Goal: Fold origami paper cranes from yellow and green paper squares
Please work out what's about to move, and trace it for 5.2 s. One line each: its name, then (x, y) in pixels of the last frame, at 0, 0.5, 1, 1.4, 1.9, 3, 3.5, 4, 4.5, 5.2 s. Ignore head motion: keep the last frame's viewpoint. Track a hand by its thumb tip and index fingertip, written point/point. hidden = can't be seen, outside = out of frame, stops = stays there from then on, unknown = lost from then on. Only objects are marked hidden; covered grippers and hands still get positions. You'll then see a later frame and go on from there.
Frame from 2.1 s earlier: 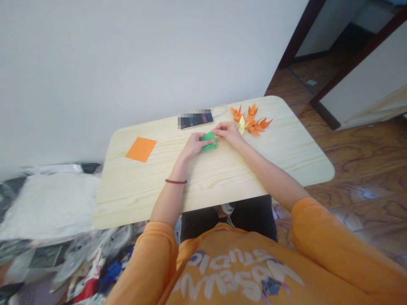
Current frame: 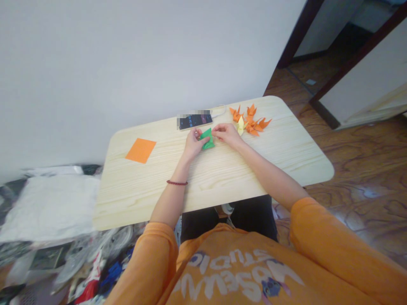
folded green origami paper: (207, 138) (206, 136) (205, 136) (205, 138) (204, 142) (205, 133) (210, 133) (211, 134) (205, 130) (207, 130)
left hand: (210, 138)/(200, 134) (208, 135)/(196, 133) (207, 135)/(197, 133) (206, 137)/(197, 133) (207, 144)/(198, 137) (203, 135)/(196, 125) (208, 134)/(207, 133) (211, 134)/(211, 133) (206, 131)/(199, 126) (211, 132)/(201, 128)

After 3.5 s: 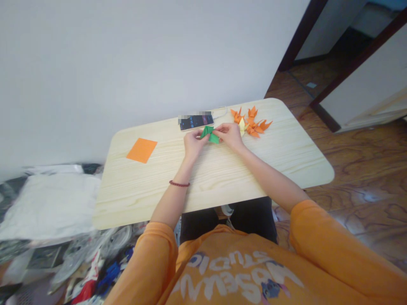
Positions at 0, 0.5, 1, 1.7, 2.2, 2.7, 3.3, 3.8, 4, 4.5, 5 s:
left hand: (209, 135)/(208, 134) (212, 135)/(212, 134) (207, 132)/(200, 127) (212, 133)/(202, 129) (211, 134)/(203, 129) stops

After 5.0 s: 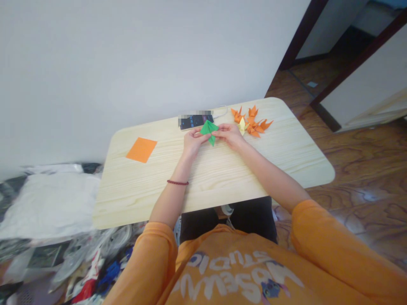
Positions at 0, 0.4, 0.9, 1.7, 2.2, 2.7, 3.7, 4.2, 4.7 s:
folded green origami paper: (210, 130) (211, 136) (211, 136) (214, 140) (213, 139) (213, 139) (207, 132) (206, 129) (204, 128)
left hand: (212, 134)/(205, 130) (214, 139)/(208, 132) (216, 136)/(207, 133) (217, 142)/(208, 137) (216, 142)/(208, 137) (217, 141)/(208, 137) (211, 134)/(200, 132) (209, 129)/(197, 133) (207, 128)/(197, 133)
right hand: (211, 133)/(215, 130) (210, 132)/(211, 131) (211, 132)/(212, 131) (211, 128)/(214, 131) (214, 124)/(215, 132) (211, 127)/(214, 132) (208, 131)/(215, 136) (207, 135)/(211, 138) (206, 135)/(211, 138)

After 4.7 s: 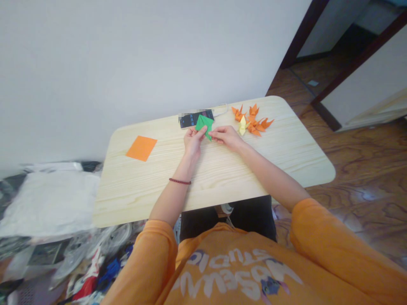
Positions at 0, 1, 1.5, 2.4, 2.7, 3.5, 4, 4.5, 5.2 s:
folded green origami paper: (204, 126) (202, 126) (194, 124) (209, 132) (206, 131) (205, 133) (209, 133) (211, 130) (213, 131)
left hand: (208, 126)/(197, 131) (208, 127)/(200, 127) (200, 123)/(192, 124) (214, 133)/(209, 130) (211, 130)/(204, 126) (209, 129)/(206, 128) (206, 130)/(206, 130) (205, 134)/(206, 121) (208, 131)/(207, 129)
right hand: (206, 133)/(211, 137) (207, 136)/(210, 137) (208, 133)/(210, 135) (212, 129)/(214, 130) (212, 128)/(215, 130) (210, 128)/(214, 128) (212, 125)/(218, 128) (219, 125)/(221, 126) (215, 126)/(215, 125)

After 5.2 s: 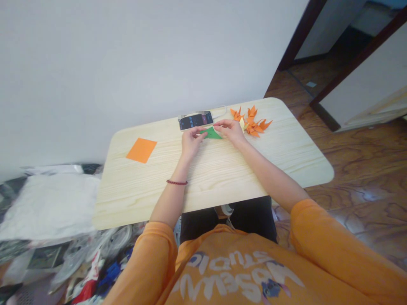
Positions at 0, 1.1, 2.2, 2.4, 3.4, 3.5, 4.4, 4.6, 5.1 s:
left hand: (207, 133)/(206, 130) (205, 126)/(206, 122) (207, 127)/(208, 125) (208, 129)/(205, 121) (206, 130)/(203, 126) (207, 131)/(204, 127) (212, 131)/(210, 132) stops

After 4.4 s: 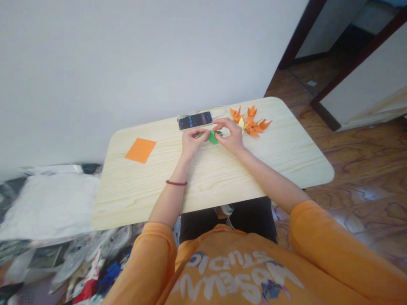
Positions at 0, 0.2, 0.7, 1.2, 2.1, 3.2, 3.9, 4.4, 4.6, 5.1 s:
right hand: (217, 132)/(212, 123) (216, 133)/(212, 123) (215, 132)/(214, 122) (214, 132)/(214, 120) (218, 130)/(213, 126) (214, 130)/(215, 127) (213, 126)/(214, 126) (210, 133)/(215, 130) stops

